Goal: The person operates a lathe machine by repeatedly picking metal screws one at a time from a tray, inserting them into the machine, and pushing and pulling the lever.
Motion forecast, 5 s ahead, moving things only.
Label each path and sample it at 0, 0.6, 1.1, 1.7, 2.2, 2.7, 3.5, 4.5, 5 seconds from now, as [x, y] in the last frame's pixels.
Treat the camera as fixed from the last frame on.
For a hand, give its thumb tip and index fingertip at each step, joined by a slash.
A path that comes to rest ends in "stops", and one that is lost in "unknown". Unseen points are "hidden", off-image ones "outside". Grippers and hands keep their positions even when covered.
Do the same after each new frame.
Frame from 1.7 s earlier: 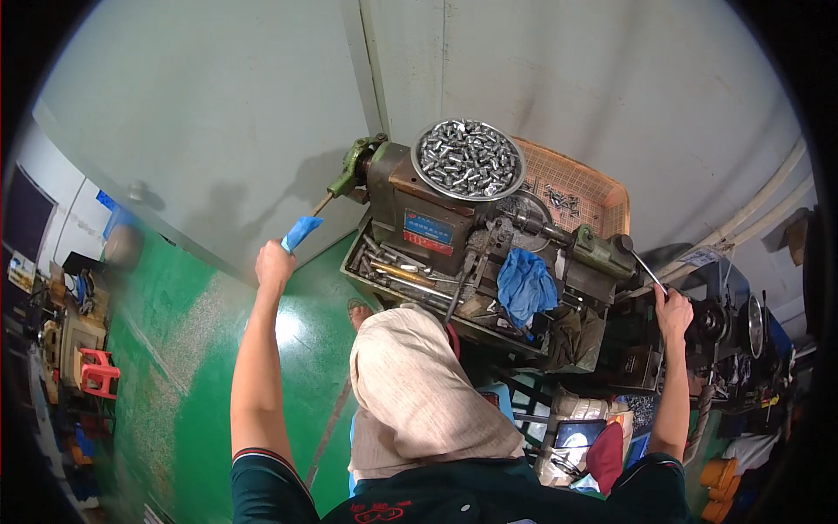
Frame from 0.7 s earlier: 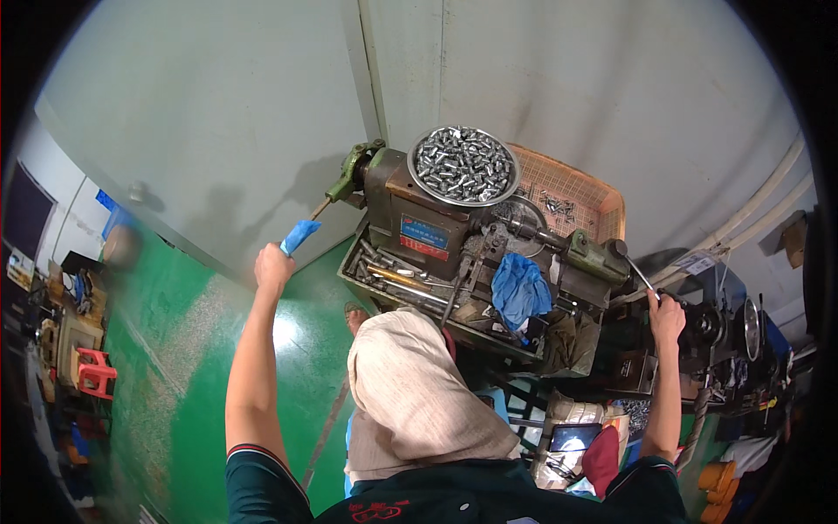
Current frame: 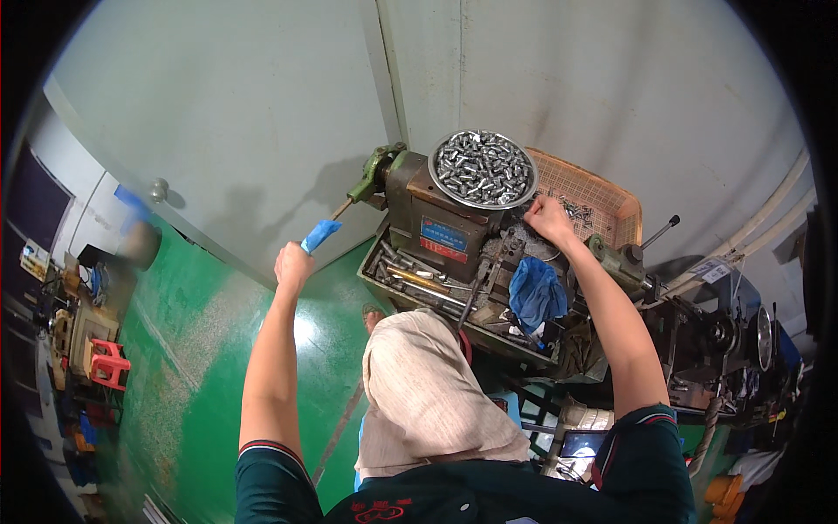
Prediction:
blue-wrapped clamp lever: [327, 224] [356, 234] stops
small metal screw: hidden [521, 212] [564, 169] hidden hidden hidden hidden hidden hidden
small metal screw: hidden hidden hidden [487, 162] [491, 160] [563, 163] [524, 215] [519, 215] [517, 215]
left hand: [304, 258]/[304, 251] [346, 272]/[338, 264] stops
right hand: [530, 216]/[535, 215] [517, 219]/[520, 211] [558, 169]/[562, 167] [495, 167]/[493, 158] [498, 165]/[495, 152] [561, 166]/[563, 160] [521, 223]/[527, 216] [516, 225]/[518, 217] [514, 222]/[515, 210]

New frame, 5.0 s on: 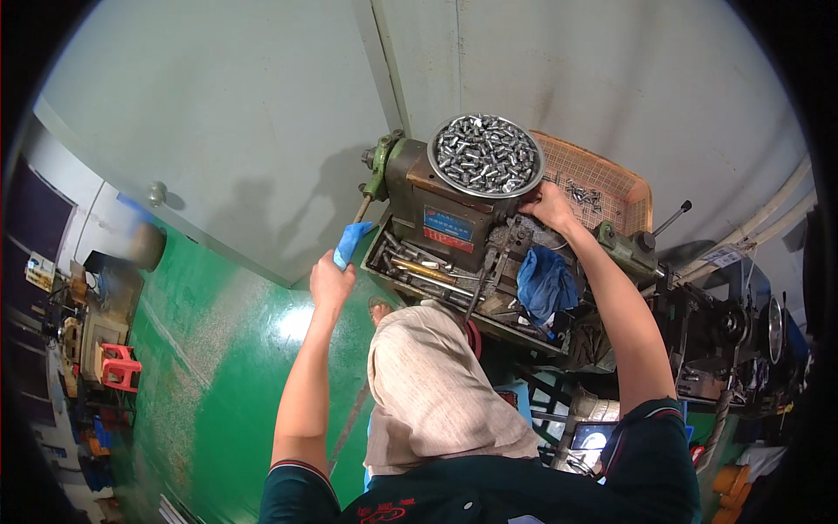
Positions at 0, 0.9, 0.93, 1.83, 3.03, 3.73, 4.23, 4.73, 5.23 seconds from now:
blue-wrapped clamp lever: [356, 227] [327, 219] [327, 219] [329, 218] [328, 219] [327, 218] [357, 228] stops
steel feed lever with black knob: [672, 219] [672, 219] [672, 217] [668, 268] [670, 268] [672, 221] stops
small metal screw: [524, 202] hidden hidden hidden hidden hidden [527, 199] [564, 150] hidden
left hand: [348, 265]/[338, 259] [304, 251]/[304, 245] [304, 251]/[304, 245] [307, 250]/[305, 243] [305, 251]/[303, 245] [305, 253]/[304, 245] [347, 266]/[337, 253] stops
right hand: [521, 209]/[521, 197] [625, 182]/[632, 185] [640, 190]/[648, 194] [682, 283]/[692, 300] [683, 279]/[695, 286] [530, 203]/[537, 200] [525, 206]/[528, 198] [560, 154]/[564, 151] [515, 151]/[515, 144]

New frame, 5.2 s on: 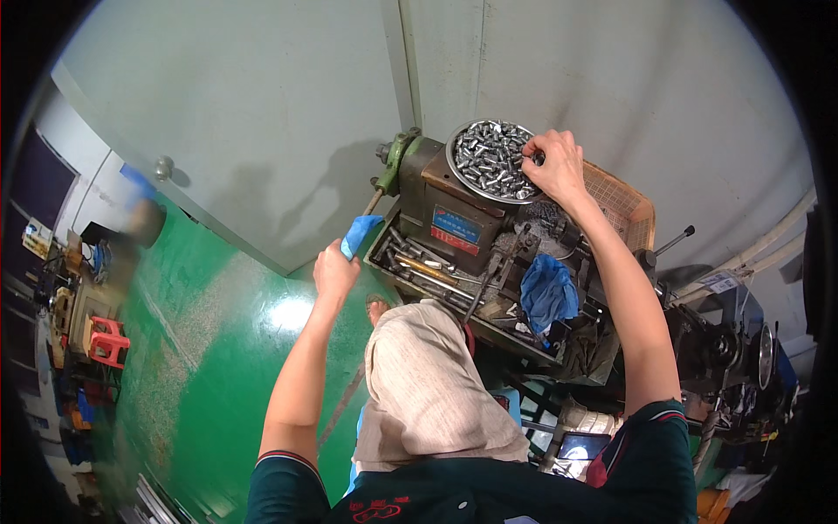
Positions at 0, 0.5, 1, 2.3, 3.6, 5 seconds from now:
small metal screw: hidden [524, 154] [527, 148] [558, 189] [541, 206] [536, 209]
right hand: [530, 160]/[531, 153] [530, 153]/[530, 150] [528, 148]/[533, 146] [560, 192]/[562, 189] [537, 213]/[542, 207] [534, 217]/[538, 210]

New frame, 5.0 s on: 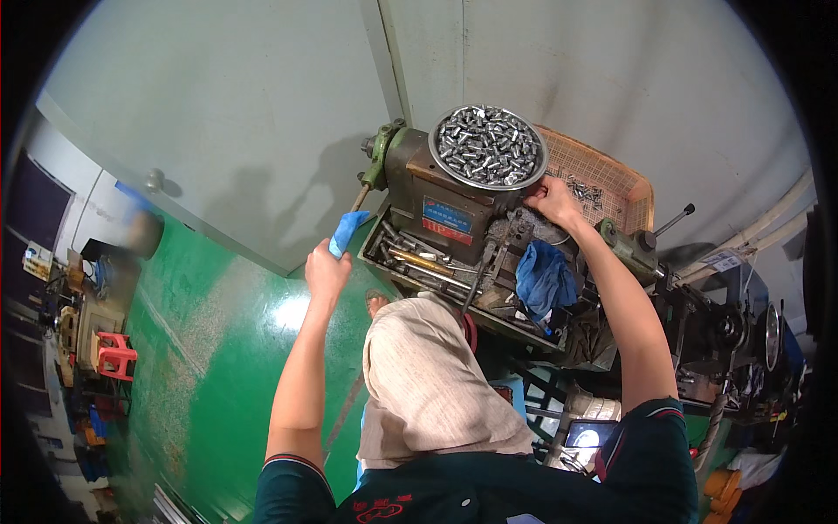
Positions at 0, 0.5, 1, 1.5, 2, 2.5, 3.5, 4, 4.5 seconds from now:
blue-wrapped clamp lever: [352, 216] [352, 216] [344, 215] [323, 208] stops
steel feed lever with black knob: [674, 220] [674, 220] [674, 220] [674, 220] [673, 244] [669, 267] [669, 271] [678, 250] [662, 205]
left hand: [345, 253]/[335, 249] [345, 254]/[334, 247] [331, 250]/[325, 243] [299, 239]/[301, 232] stops
right hand: [528, 202]/[532, 194] [523, 200]/[525, 192] [525, 200]/[526, 193] [547, 180]/[548, 178] [685, 238]/[692, 242] [684, 285]/[692, 303] [680, 287]/[689, 305] [689, 253]/[701, 252] [533, 197]/[540, 195]

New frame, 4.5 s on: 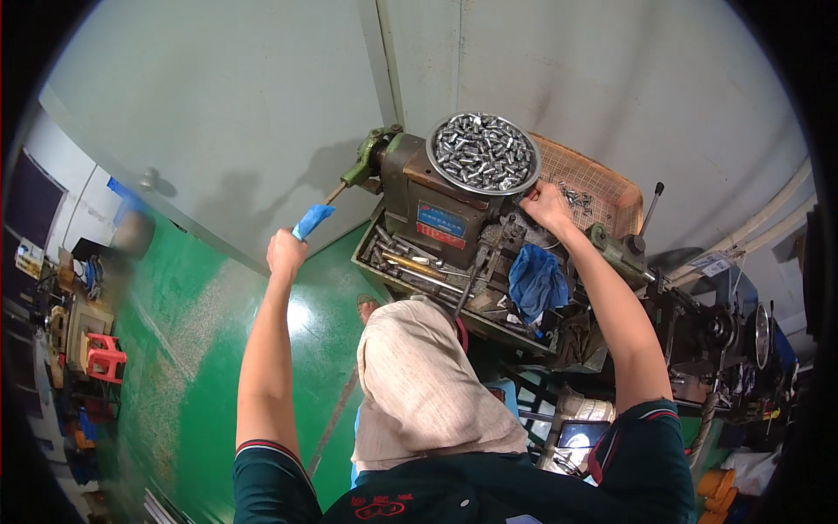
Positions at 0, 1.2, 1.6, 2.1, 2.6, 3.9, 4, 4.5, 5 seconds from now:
blue-wrapped clamp lever: [319, 210] [348, 218] [349, 219] [348, 219] [348, 218] [341, 221] stops
small metal screw: hidden hidden [471, 131] [477, 117] [566, 133] [522, 192] stops
left hand: [300, 242]/[297, 235] [339, 258]/[329, 248] [340, 257]/[331, 248] [339, 257]/[331, 250] [340, 256]/[331, 248] [333, 256]/[326, 255] stops
right hand: [525, 202]/[532, 200] [485, 132]/[490, 126] [474, 133]/[483, 130] [477, 121]/[488, 122] [570, 134]/[565, 126] [522, 209]/[524, 202] [520, 210]/[523, 203] [514, 211]/[519, 203] [512, 210]/[517, 202]

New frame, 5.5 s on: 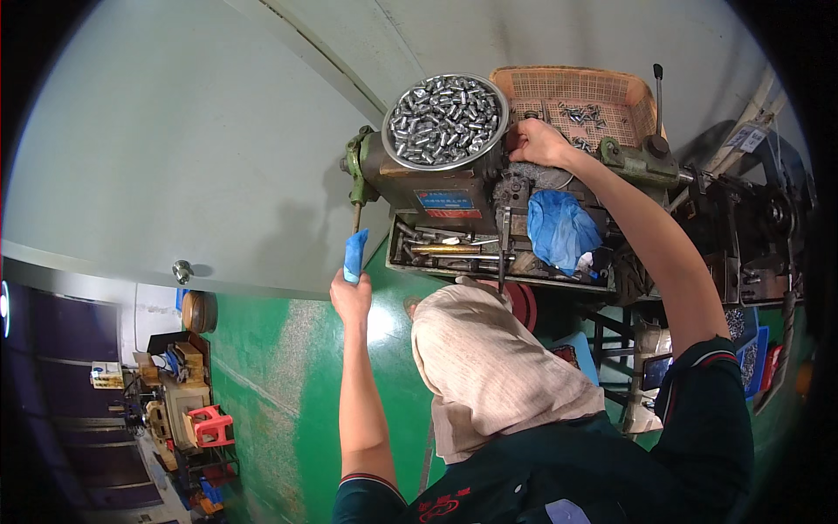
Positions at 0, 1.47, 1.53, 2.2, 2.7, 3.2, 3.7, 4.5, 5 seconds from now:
blue-wrapped clamp lever: [356, 238] [330, 239] [329, 239] [329, 240] [331, 238] [330, 237] [330, 237] [358, 240] [359, 238]
steel feed lever with black knob: [659, 100] [659, 100] [658, 94] [692, 168] [691, 169] [690, 170] [682, 133] [660, 99] [660, 99]
small metal screw: [511, 140] hidden hidden hidden hidden hidden hidden hidden [541, 165]
left hand: [362, 273]/[356, 277] [322, 269]/[319, 264] [322, 270]/[319, 264] [324, 269]/[319, 270] [325, 268]/[319, 268] [325, 268]/[320, 266] [325, 267]/[319, 270] [364, 275]/[357, 276] [365, 274]/[357, 271]
right hand: [512, 160]/[515, 148] [595, 94]/[603, 90] [632, 90]/[644, 88] [708, 178]/[727, 195] [707, 180]/[725, 194] [705, 181]/[724, 196] [681, 126]/[689, 111] [514, 156]/[510, 142] [548, 165]/[540, 157]

